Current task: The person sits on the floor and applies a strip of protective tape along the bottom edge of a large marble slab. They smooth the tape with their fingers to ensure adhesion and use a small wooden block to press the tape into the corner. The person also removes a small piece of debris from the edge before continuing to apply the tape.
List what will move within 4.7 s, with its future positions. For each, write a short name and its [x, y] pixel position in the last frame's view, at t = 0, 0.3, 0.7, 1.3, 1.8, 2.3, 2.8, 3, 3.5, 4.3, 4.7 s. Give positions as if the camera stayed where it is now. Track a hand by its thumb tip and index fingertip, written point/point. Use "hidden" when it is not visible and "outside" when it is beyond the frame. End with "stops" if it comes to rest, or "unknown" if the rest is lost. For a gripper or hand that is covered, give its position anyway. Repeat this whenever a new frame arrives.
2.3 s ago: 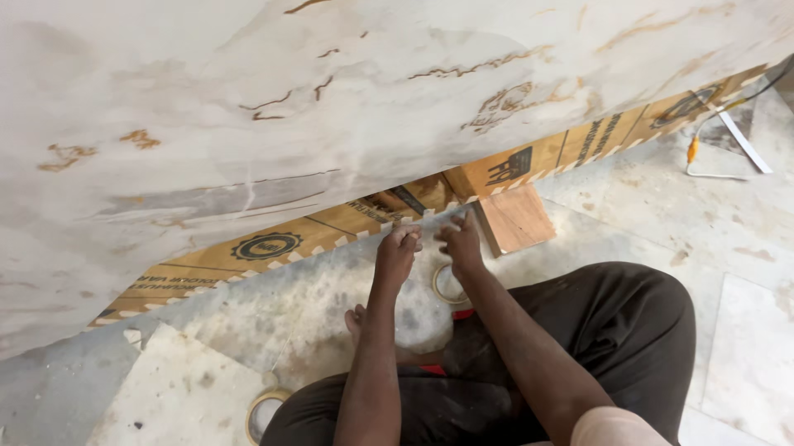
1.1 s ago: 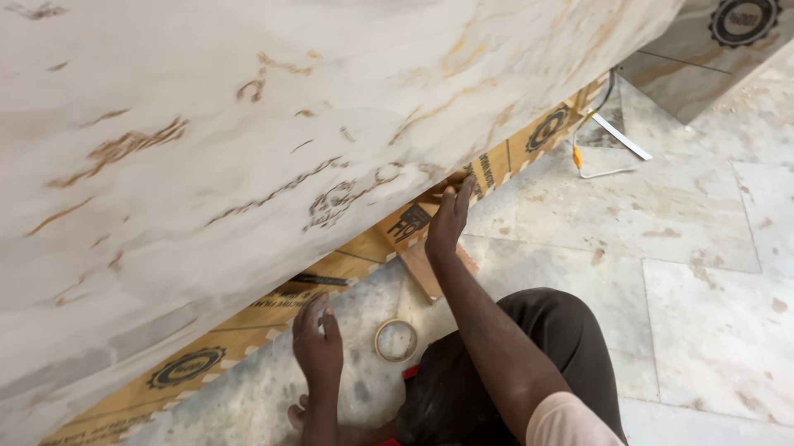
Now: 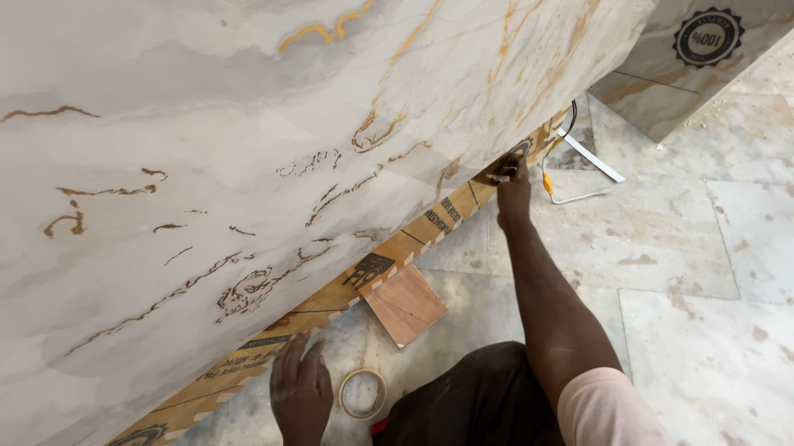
left hand: [318, 359]/[318, 342] [366, 297]/[374, 269] [402, 248]/[414, 217] [405, 225]/[413, 198] [358, 247]/[349, 223] [289, 309]/[280, 289] [220, 355]/[191, 343] [186, 370]/[142, 368] [91, 423]/[50, 431] outside outside
right hand: [504, 189]/[515, 154] [510, 161]/[531, 129] [538, 110]/[554, 81] [476, 165]/[486, 138] [394, 218]/[406, 178] [342, 267]/[321, 253] [244, 342]/[217, 328] [206, 367]/[171, 367] [118, 431]/[91, 428] outside [139, 414]/[93, 436]

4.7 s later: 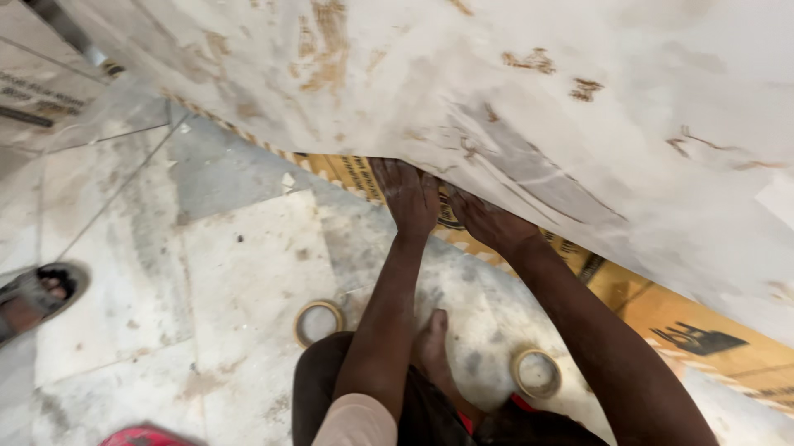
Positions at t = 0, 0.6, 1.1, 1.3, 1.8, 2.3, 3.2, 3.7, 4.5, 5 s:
left hand: [434, 170]/[402, 145] [463, 187]/[416, 159] [350, 147]/[324, 130] [320, 137]/[303, 125] [293, 140]/[274, 133] [396, 172]/[361, 175] [666, 349]/[706, 341] [720, 380]/[761, 377] outside outside
right hand: [466, 208]/[452, 189] [633, 297]/[617, 266] [532, 257]/[514, 225] [491, 234]/[470, 200] [476, 241]/[458, 208] [510, 249]/[484, 222] [784, 402]/outside [741, 386]/[793, 397] outside outside

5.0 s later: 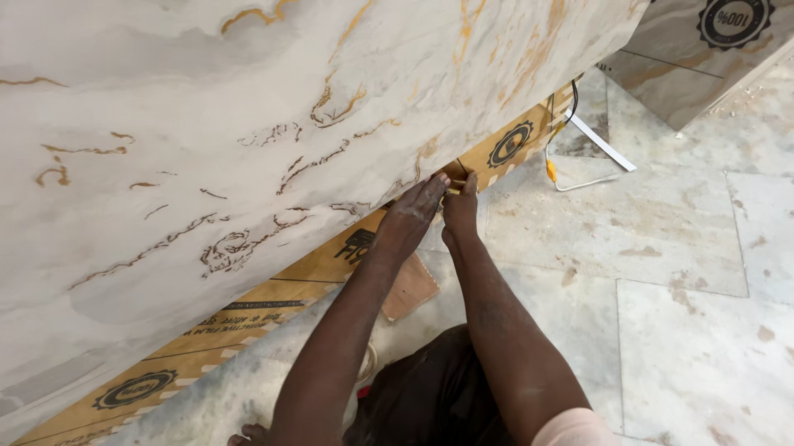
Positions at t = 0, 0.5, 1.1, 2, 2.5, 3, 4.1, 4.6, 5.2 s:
left hand: [428, 214]/[442, 185] [452, 187]/[476, 159] [318, 250]/[326, 224] outside outside unknown
right hand: [447, 197]/[470, 170] [480, 173]/[501, 150] [355, 225]/[373, 186] [138, 386]/[98, 397] [130, 409]/[65, 420] [132, 398]/[68, 412] outside [192, 407]/[160, 401] [269, 379]/[231, 359]

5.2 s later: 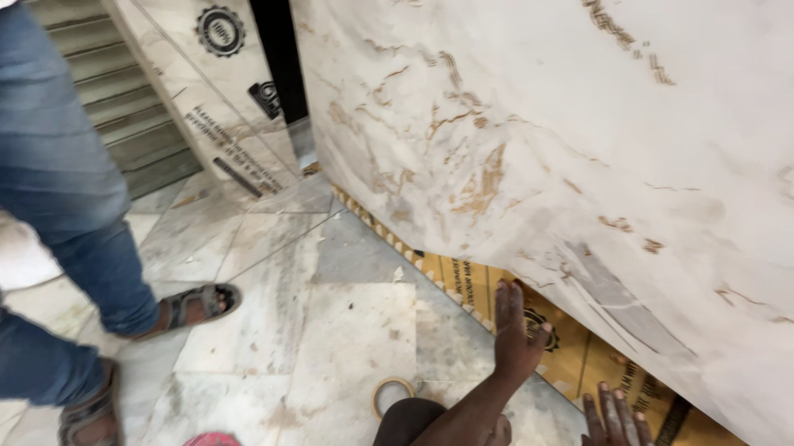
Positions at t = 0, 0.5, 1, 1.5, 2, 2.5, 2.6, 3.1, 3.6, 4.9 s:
left hand: [553, 324]/[514, 285] [564, 389]/[569, 344] [582, 426]/[631, 443] outside [589, 418]/[576, 398] outside outside outside outside outside
right hand: [582, 436]/[587, 392] outside/[611, 421] outside/[597, 423] outside outside/[610, 443] outside outside outside/[649, 436] outside/[673, 444] outside/[662, 435]

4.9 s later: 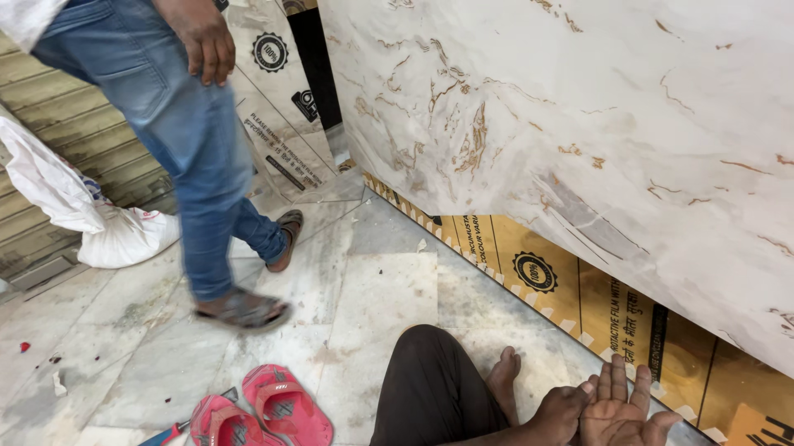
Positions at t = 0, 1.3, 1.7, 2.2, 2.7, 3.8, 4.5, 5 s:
left hand: [587, 385]/[594, 409] [619, 377]/[612, 384] [610, 373]/[618, 378] [675, 435]/[698, 415] [688, 432]/[702, 420] [580, 406]/[578, 403] outside/[584, 407] [563, 442]/[579, 396]
right hand: [679, 415]/[644, 368] [704, 419]/[672, 372] [680, 406]/[650, 370] [674, 442]/[641, 410] outside/[663, 422] [568, 428]/[589, 405] outside outside

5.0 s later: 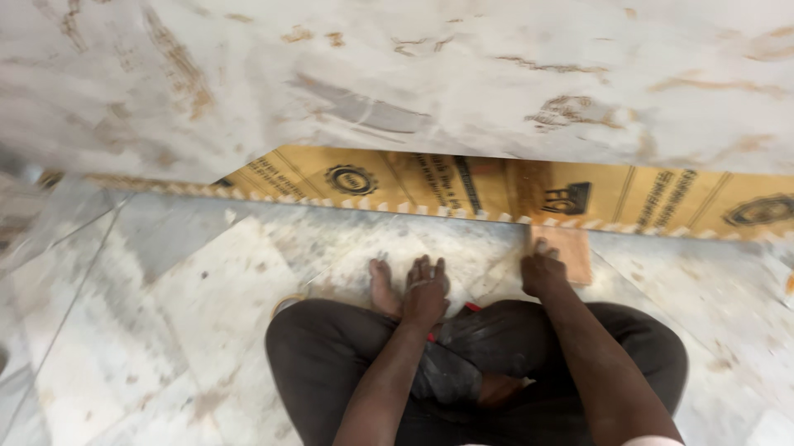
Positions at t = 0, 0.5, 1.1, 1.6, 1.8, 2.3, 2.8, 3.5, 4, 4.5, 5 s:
small wooden block: [561, 254] [554, 252] [524, 226] stops
left hand: [446, 303]/[439, 260] [446, 294]/[437, 257] [360, 196]/[341, 193] [251, 190]/[217, 192] [247, 189]/[207, 186] [261, 179]/[229, 179] [291, 145]/[266, 142] [342, 143]/[311, 135] [357, 139]/[323, 122] [425, 167]/[411, 144] [548, 180]/[570, 167]
right hand: [532, 277]/[528, 267] [520, 259]/[526, 222] [491, 250]/[493, 232] [461, 240]/[458, 232] [465, 259]/[459, 239] [474, 256]/[469, 235] [472, 254]/[467, 232] [472, 269]/[468, 250] [472, 273]/[470, 258] stops

